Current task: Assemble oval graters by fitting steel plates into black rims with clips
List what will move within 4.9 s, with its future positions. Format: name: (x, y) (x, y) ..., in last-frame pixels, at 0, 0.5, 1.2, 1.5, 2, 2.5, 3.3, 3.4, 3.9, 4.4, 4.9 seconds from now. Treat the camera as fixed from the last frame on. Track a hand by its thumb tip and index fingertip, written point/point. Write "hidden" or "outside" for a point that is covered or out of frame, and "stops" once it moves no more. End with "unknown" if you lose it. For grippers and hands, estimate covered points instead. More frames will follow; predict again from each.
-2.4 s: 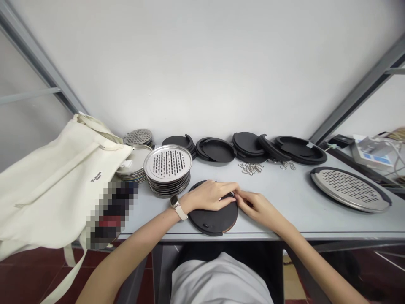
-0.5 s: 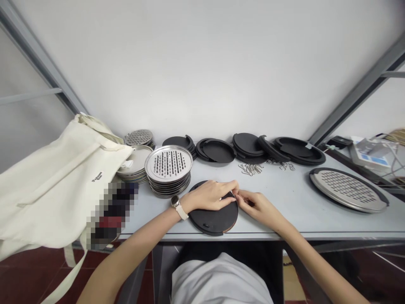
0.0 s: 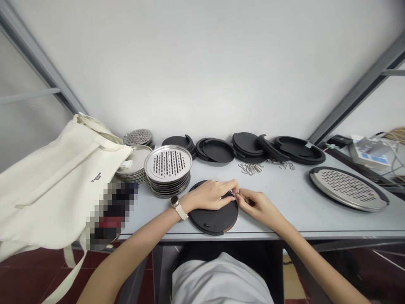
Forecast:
right hand: (237, 197)/(247, 207) (237, 197)/(248, 206) (240, 194)/(250, 204) (237, 196)/(245, 205) (237, 196)/(243, 206) (237, 198)/(244, 206) (239, 195)/(246, 204) (240, 194)/(248, 204) (237, 196)/(241, 204) (239, 194)/(242, 201) (238, 196)/(240, 199)

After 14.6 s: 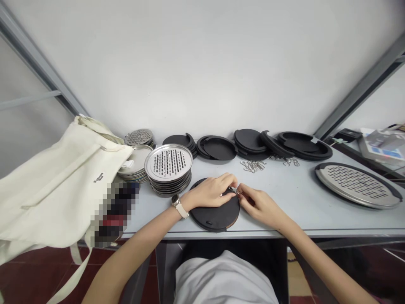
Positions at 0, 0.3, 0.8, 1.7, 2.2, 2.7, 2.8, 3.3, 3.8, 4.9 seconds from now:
left hand: (235, 195)/(236, 189) (234, 195)/(236, 189) (234, 195)/(236, 190) (234, 194)/(236, 189) (233, 192)/(237, 188) (231, 194)/(224, 191) (230, 195)/(224, 192) (232, 198)/(226, 195) (231, 198)/(231, 189) (231, 198)/(230, 193)

